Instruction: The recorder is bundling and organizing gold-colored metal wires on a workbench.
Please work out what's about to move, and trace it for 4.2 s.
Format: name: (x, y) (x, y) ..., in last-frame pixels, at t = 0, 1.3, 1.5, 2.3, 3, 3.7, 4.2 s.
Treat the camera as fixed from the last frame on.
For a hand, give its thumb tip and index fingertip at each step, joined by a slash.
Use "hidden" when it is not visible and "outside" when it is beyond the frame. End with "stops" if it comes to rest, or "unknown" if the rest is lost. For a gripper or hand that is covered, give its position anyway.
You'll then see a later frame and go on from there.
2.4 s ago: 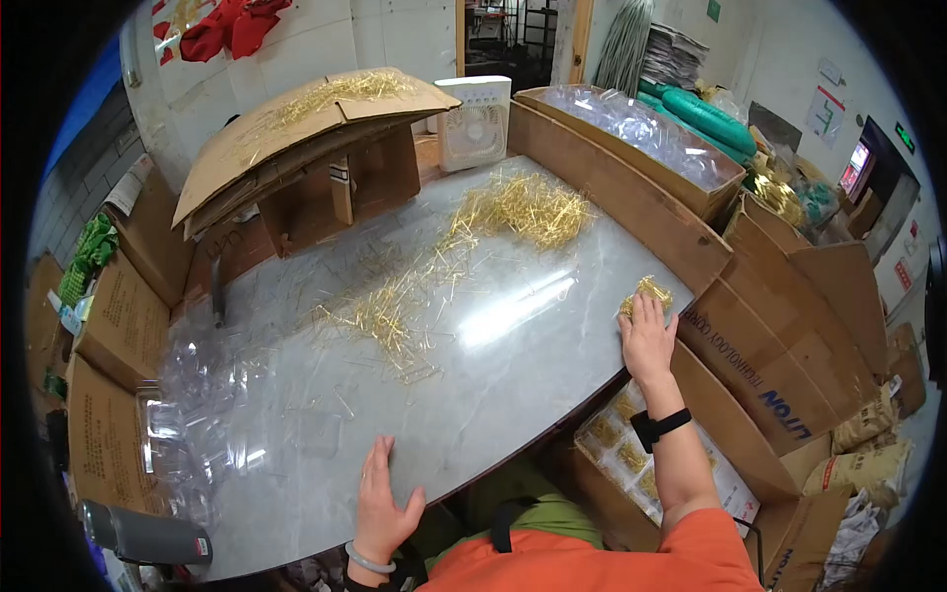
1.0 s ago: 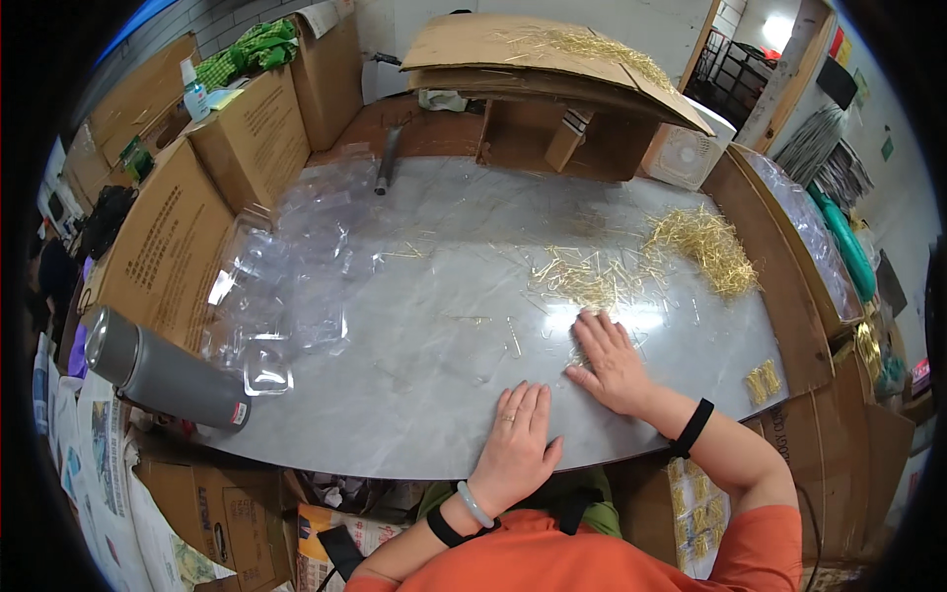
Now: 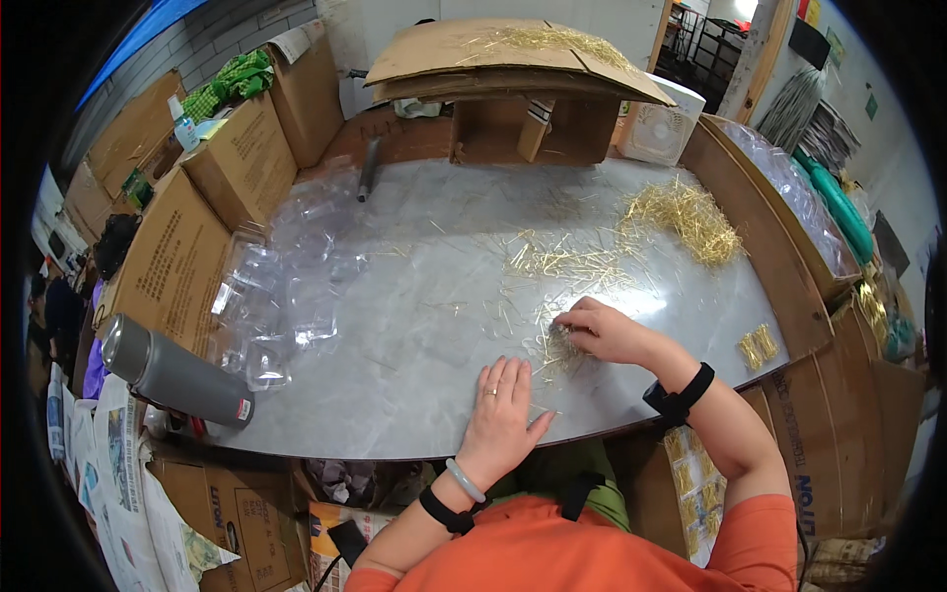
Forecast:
small bunch of gold wires: (556, 343) (559, 357) (554, 368) (557, 397) (542, 398) (524, 399) (542, 397)
right hand: (572, 339)/(561, 315) (569, 394)/(570, 360) (566, 411)/(566, 379) (572, 423)/(580, 367) (575, 414)/(560, 384) (543, 412)/(538, 379) (540, 419)/(552, 353)

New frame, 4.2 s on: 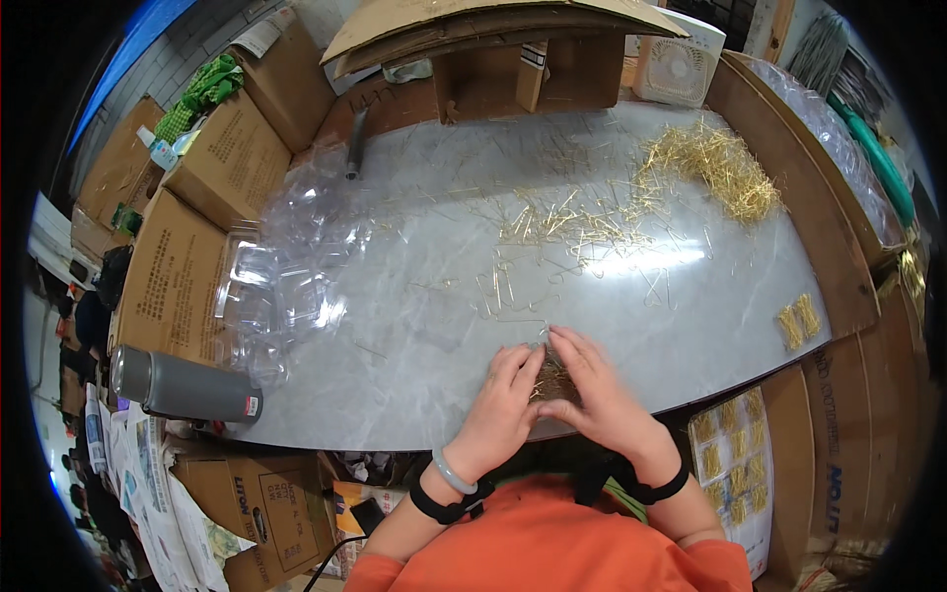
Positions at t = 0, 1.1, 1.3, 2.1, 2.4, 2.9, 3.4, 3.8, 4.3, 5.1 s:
small bunch of gold wires: (545, 383) (535, 380) (527, 392) (520, 393) (531, 384) (536, 392) (562, 371) (556, 377) (550, 380) (548, 379)
left hand: (540, 401)/(539, 347) (507, 417)/(497, 357) (527, 414)/(519, 352) (509, 420)/(498, 362) (526, 411)/(512, 363) (528, 418)/(514, 363) (554, 413)/(546, 353) (545, 410)/(542, 359) (547, 406)/(537, 351) (542, 406)/(536, 350)
right hand: (542, 408)/(552, 335) (559, 397)/(556, 355) (550, 399)/(539, 364) (546, 414)/(531, 368) (548, 402)/(543, 361) (557, 422)/(541, 372) (574, 394)/(579, 338) (568, 399)/(550, 344) (581, 397)/(577, 353) (561, 398)/(559, 356)

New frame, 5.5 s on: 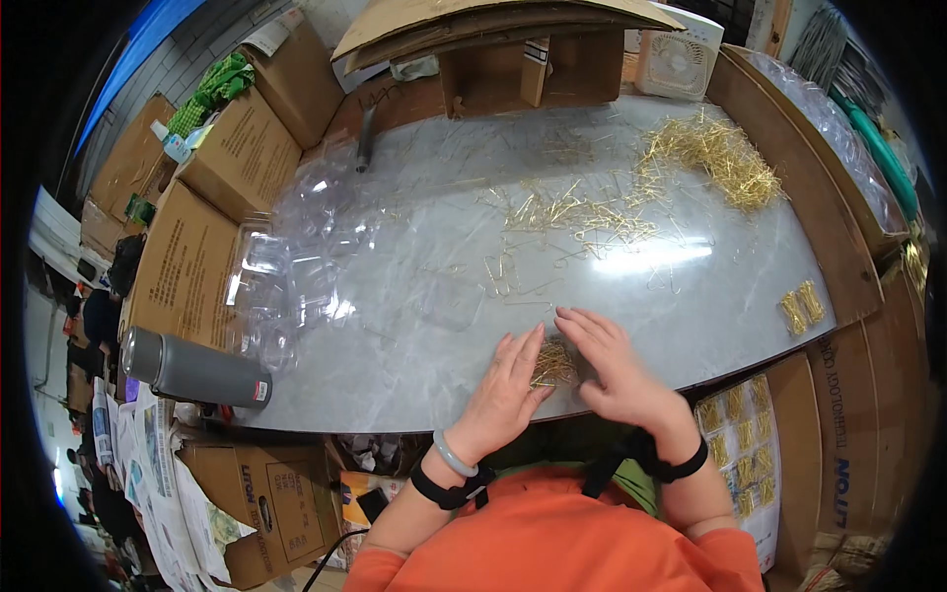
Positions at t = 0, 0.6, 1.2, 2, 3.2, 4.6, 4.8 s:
small bunch of gold wires: (553, 363) (550, 367) (531, 375) (531, 368) (538, 365) (567, 363) (557, 367)
left hand: (547, 391)/(540, 326) (543, 388)/(540, 331) (513, 407)/(500, 359) (525, 382)/(514, 345) (512, 380)/(507, 348) (552, 388)/(558, 340) (545, 389)/(547, 328)
right hand: (588, 371)/(559, 319) (578, 389)/(569, 346) (543, 402)/(545, 334) (562, 381)/(542, 351) (555, 384)/(546, 340) (591, 392)/(586, 353) (575, 388)/(559, 341)

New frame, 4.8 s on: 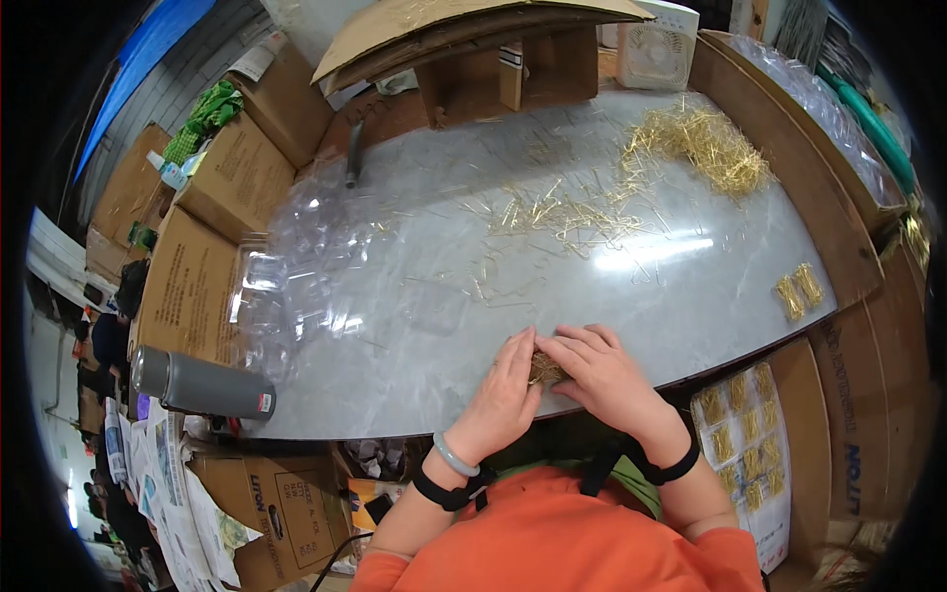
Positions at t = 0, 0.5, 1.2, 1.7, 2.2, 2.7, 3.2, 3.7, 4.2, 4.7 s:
left hand: (535, 389)/(531, 329) (532, 400)/(522, 342) (511, 369)/(513, 361) (526, 381)/(521, 335) (539, 390)/(525, 341) (528, 389)/(517, 333) (547, 386)/(525, 355) (541, 389)/(533, 336) (467, 346)/(444, 300) (441, 325)/(408, 279)

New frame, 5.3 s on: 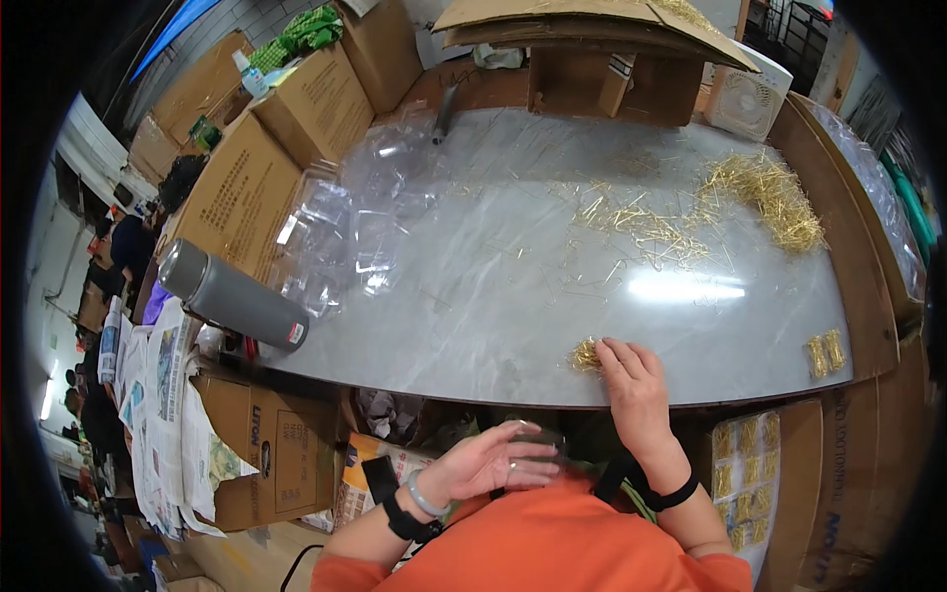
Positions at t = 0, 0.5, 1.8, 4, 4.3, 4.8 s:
small bunch of gold wires: (587, 355) (535, 448) (587, 374) (578, 363) stops
clear plastic clamshell box: (533, 451) (541, 439) (590, 379) (576, 365) stops
left hand: (514, 420)/(541, 430) (511, 411)/(547, 414) (590, 404)/(582, 343) (586, 393)/(575, 351) stops
right hand: (608, 375)/(600, 345) (564, 455)/(541, 427) (611, 385)/(622, 349) (596, 383)/(585, 358) (605, 380)/(598, 346) (608, 383)/(615, 361)

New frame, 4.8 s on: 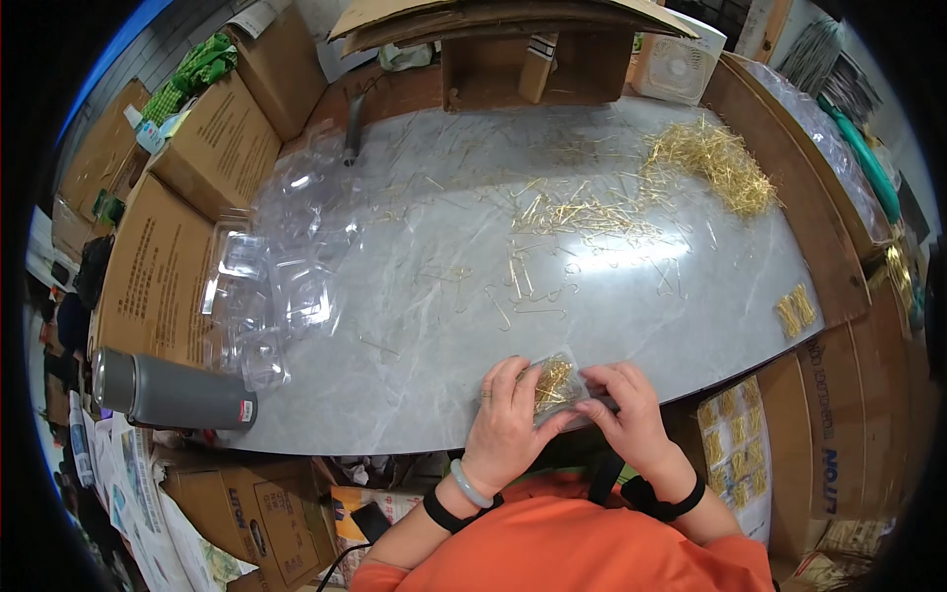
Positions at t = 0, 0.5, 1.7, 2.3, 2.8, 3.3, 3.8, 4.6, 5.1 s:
small bunch of gold wires: (552, 385) (552, 382) (564, 367) (569, 387) (581, 381) (580, 388) (573, 385) (551, 398) (470, 356)
clear plastic clamshell box: (553, 386) (554, 387) (567, 369) (570, 388) (584, 381) (582, 382) (570, 383) (545, 393) (467, 357)
loose handful of gold wires: hidden hidden (542, 233) (542, 233) (542, 233) (542, 233) (542, 233) (522, 226) (590, 291)
left hand: (564, 413)/(540, 367) (559, 414)/(542, 367) (549, 401)/(516, 356) (577, 414)/(557, 372) (581, 419)/(570, 374) (579, 417)/(571, 377) (569, 414)/(567, 382) (537, 441)/(542, 404) (473, 392)/(467, 343)
right hand: (583, 397)/(586, 374) (578, 392)/(573, 379) (602, 369)/(606, 349) (582, 346)/(578, 329) (622, 355)/(621, 344) (596, 380)/(591, 357) (576, 400)/(576, 354) (456, 298)/(446, 244) (571, 394)/(569, 325)

